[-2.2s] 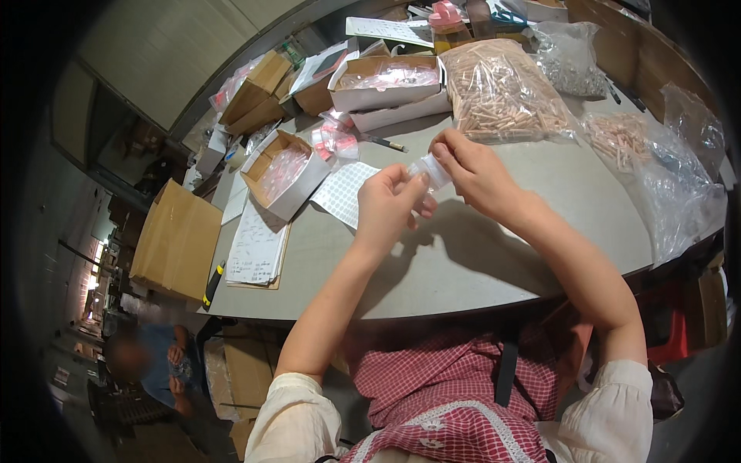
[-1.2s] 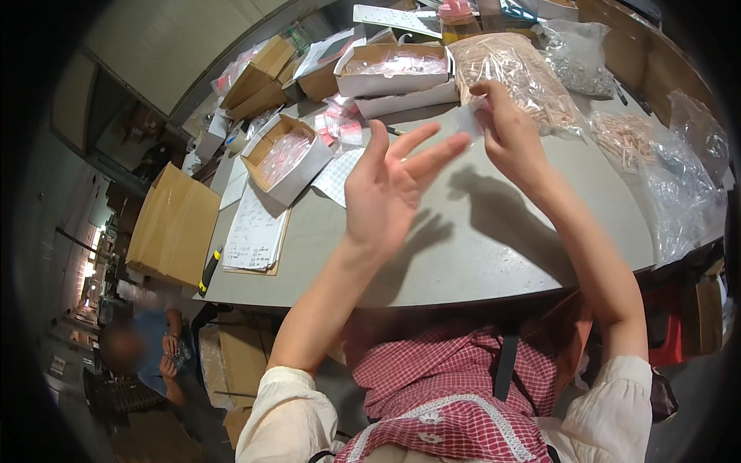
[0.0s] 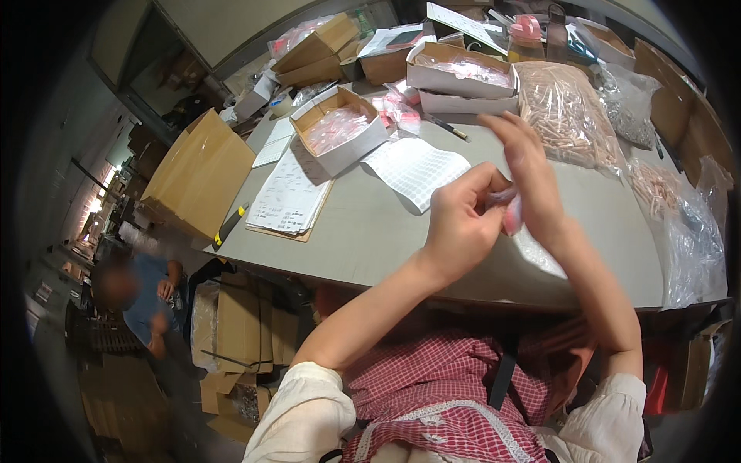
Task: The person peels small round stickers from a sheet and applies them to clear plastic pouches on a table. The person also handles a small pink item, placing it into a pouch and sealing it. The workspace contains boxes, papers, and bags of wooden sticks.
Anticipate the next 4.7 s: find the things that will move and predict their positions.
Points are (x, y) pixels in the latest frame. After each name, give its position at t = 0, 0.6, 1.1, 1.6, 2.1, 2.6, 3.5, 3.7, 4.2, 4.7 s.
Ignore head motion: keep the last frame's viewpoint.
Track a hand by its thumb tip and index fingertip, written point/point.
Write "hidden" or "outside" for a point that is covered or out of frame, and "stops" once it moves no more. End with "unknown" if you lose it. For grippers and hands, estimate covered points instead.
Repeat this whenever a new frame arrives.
stack of small clear zip pouches with red strips: (507, 211) (473, 175) (477, 176) (425, 137) (429, 158) (428, 168) (427, 184) stops
white sheet of round stickers: (415, 170) (415, 170) (424, 168) (431, 168) (359, 217) (356, 263) (431, 246) (436, 246) (446, 243) (439, 248)
left hand: (507, 201)/(505, 197) (466, 178)/(458, 180) (385, 172)/(371, 182) (406, 173)/(407, 173) (329, 203)/(343, 208) (319, 257)/(329, 267) (401, 232)/(401, 207) (425, 221)/(427, 212) (436, 223)/(434, 215) (434, 235)/(435, 227)
right hand: (493, 164)/(470, 130) (477, 168)/(464, 170) (478, 168)/(476, 164) (433, 133)/(427, 128) (430, 152)/(421, 148) (382, 196)/(373, 175) (453, 236)/(460, 217) (456, 236)/(464, 217) (476, 218)/(479, 209) (504, 180)/(508, 183)

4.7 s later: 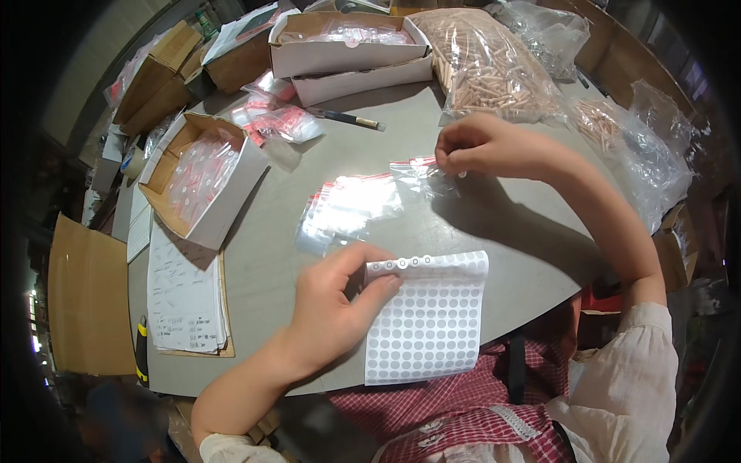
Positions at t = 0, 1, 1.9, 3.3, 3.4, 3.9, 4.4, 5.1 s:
white sheet of round stickers: (425, 317) (423, 321) (442, 304) (449, 306) (448, 306) (446, 311) stops
small clear zip pouch: (428, 176) (470, 163) (469, 151) hidden hidden hidden hidden hidden
left hand: (393, 284)/(388, 270) (392, 282)/(390, 265) (390, 273)/(392, 250) (390, 270)/(397, 258) (391, 268)/(397, 257) (387, 268)/(389, 265) (396, 267)/(397, 274) (399, 273)/(399, 277)
right hand: (452, 170)/(455, 171) (476, 157)/(490, 165) (483, 172)/(492, 154) (411, 175)/(407, 165) (411, 173)/(412, 162) (411, 252)/(414, 240) (391, 196)/(395, 187) (410, 193)/(417, 182)

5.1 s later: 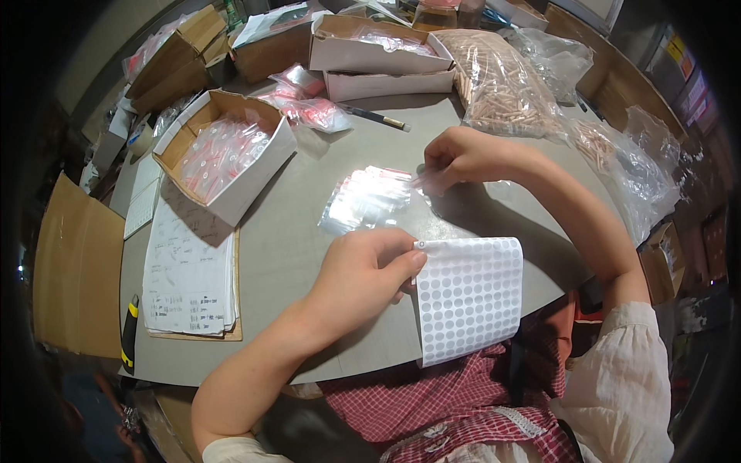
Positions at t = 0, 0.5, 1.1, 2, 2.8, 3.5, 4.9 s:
white sheet of round stickers: (468, 299) (466, 297) (467, 296) (467, 302) (469, 305) (468, 310) (469, 316)
small clear zip pouch: (431, 189) (447, 183) (412, 142) (412, 142) (412, 142) (452, 158) hidden
small clear zip pouch: hidden hidden (453, 169) (454, 160) (440, 180) (468, 180) hidden
left hand: (424, 258)/(420, 265) (420, 255)/(418, 261) (420, 254)/(415, 261) (417, 253)/(420, 251) (419, 261)/(417, 263) (416, 265)/(416, 264) (437, 272)/(434, 261)
right hand: (430, 190)/(434, 182) (445, 173)/(434, 162) (459, 154)/(464, 148) (434, 240)/(434, 229) (452, 185)/(454, 178) (484, 164)/(471, 153) (235, 72)/(249, 68)

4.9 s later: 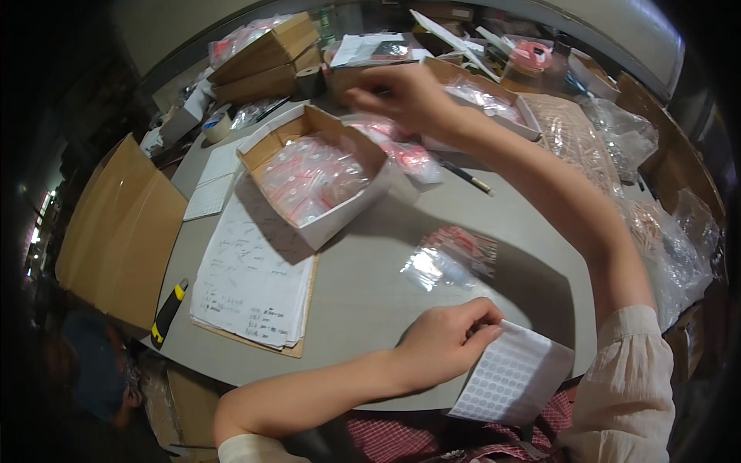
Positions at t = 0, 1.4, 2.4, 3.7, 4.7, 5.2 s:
white sheet of round stickers: (513, 375) (490, 344) (495, 349) (493, 378) stops
small clear zip pouch: hidden hidden hidden (480, 240) (526, 235) hidden
left hand: (496, 332)/(495, 322) (487, 305)/(481, 291) (480, 311)/(480, 299) (489, 342)/(491, 333) stops
right hand: (345, 100)/(357, 97) (528, 297)/(515, 290) (524, 302)/(518, 296) (487, 248)/(495, 238) (529, 238)/(526, 221) (515, 249)/(514, 232)

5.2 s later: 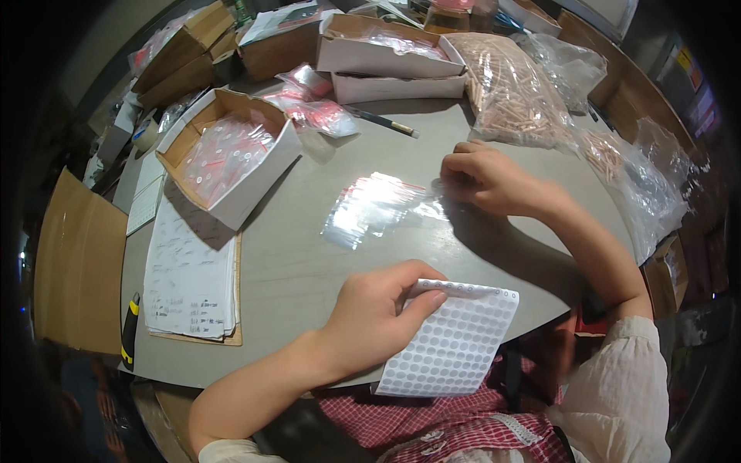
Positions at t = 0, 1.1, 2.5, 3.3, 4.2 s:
white sheet of round stickers: (448, 339) (429, 312) (449, 326) stops
small clear zip pouch: hidden hidden (440, 197) (419, 204) hidden
left hand: (436, 300)/(437, 286) (406, 254)/(408, 242) (420, 271)/(416, 275) stops
right hand: (452, 192)/(449, 175) (437, 246)/(432, 229) (446, 203)/(449, 184) (448, 247)/(442, 236) (413, 204)/(412, 194)

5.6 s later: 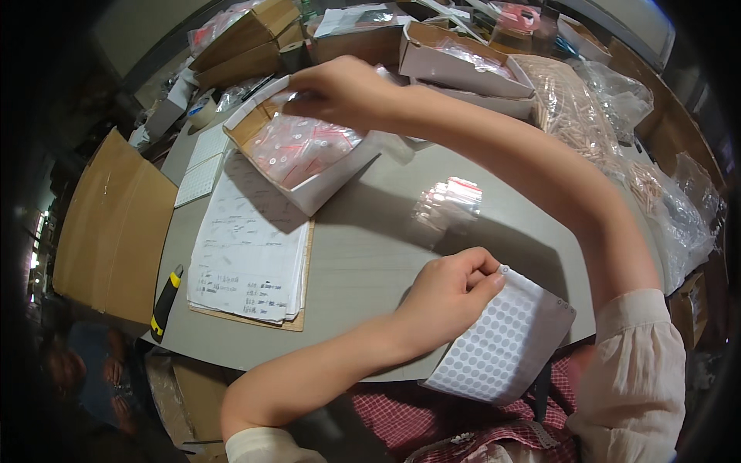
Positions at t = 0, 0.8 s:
left hand: (498, 278)/(490, 281) (480, 267)/(485, 264)
right hand: (284, 112)/(304, 99) (506, 261)/(504, 248)

